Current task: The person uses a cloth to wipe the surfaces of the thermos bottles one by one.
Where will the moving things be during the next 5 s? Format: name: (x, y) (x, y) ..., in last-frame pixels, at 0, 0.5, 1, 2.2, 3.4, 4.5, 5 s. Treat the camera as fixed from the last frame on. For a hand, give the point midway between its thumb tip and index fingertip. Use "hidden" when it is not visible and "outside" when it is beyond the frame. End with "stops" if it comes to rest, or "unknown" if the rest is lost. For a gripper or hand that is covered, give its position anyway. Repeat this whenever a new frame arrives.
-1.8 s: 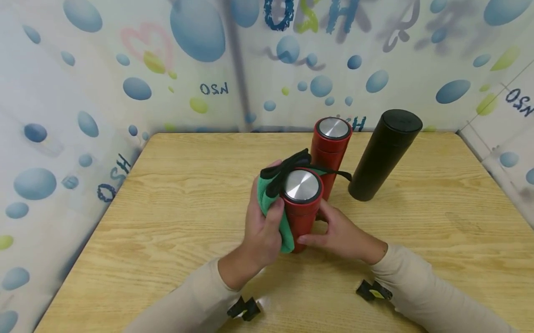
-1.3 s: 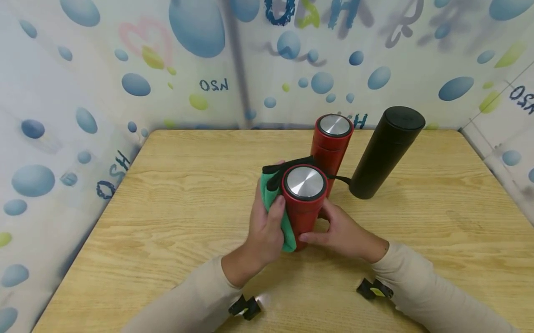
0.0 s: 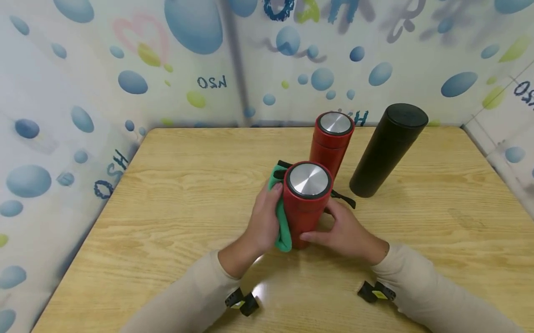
red thermos bottle with silver top: (305, 203) (319, 204) (335, 191) (338, 186) (310, 199) (305, 199) (305, 200)
green cloth with black trim: (280, 205) (284, 210) (286, 221) (286, 215) (269, 190) (273, 196) (278, 202)
left hand: (284, 182) (292, 189) (295, 200) (282, 190) (255, 172) (267, 168) (273, 171)
right hand: (297, 216) (306, 218) (321, 209) (324, 200) (299, 209) (296, 209) (295, 209)

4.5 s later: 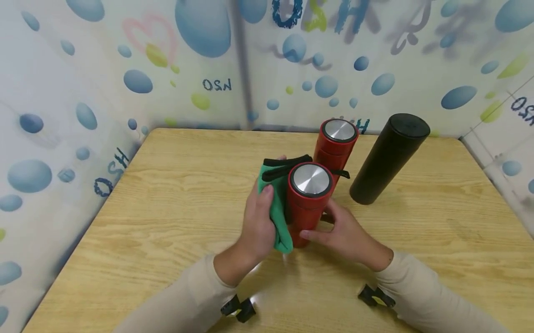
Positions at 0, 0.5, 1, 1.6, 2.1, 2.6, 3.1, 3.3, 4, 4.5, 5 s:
green cloth with black trim: (278, 199) (283, 205) (283, 205) (283, 206) (285, 207) (286, 208) (285, 208) (285, 208) (276, 198) stops
left hand: (273, 170) (279, 174) (280, 173) (283, 174) (286, 179) (287, 182) (287, 181) (287, 180) (274, 170) (274, 168) (277, 167)

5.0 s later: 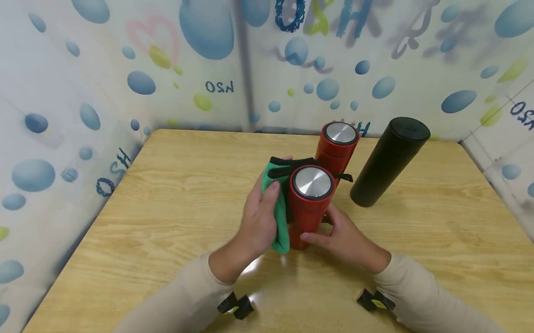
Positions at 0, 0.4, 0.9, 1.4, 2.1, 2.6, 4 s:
red thermos bottle with silver top: (309, 207) (307, 208) (307, 209) (312, 212) (347, 206) (354, 194) (300, 223)
green cloth with black trim: (281, 200) (272, 192) (277, 195) (283, 209) (290, 216) (290, 214) (268, 184)
left hand: (279, 169) (261, 166) (274, 177) (281, 179) (291, 194) (283, 189) (269, 177)
right hand: (299, 215) (299, 216) (299, 215) (300, 220) (324, 221) (332, 206) (300, 228)

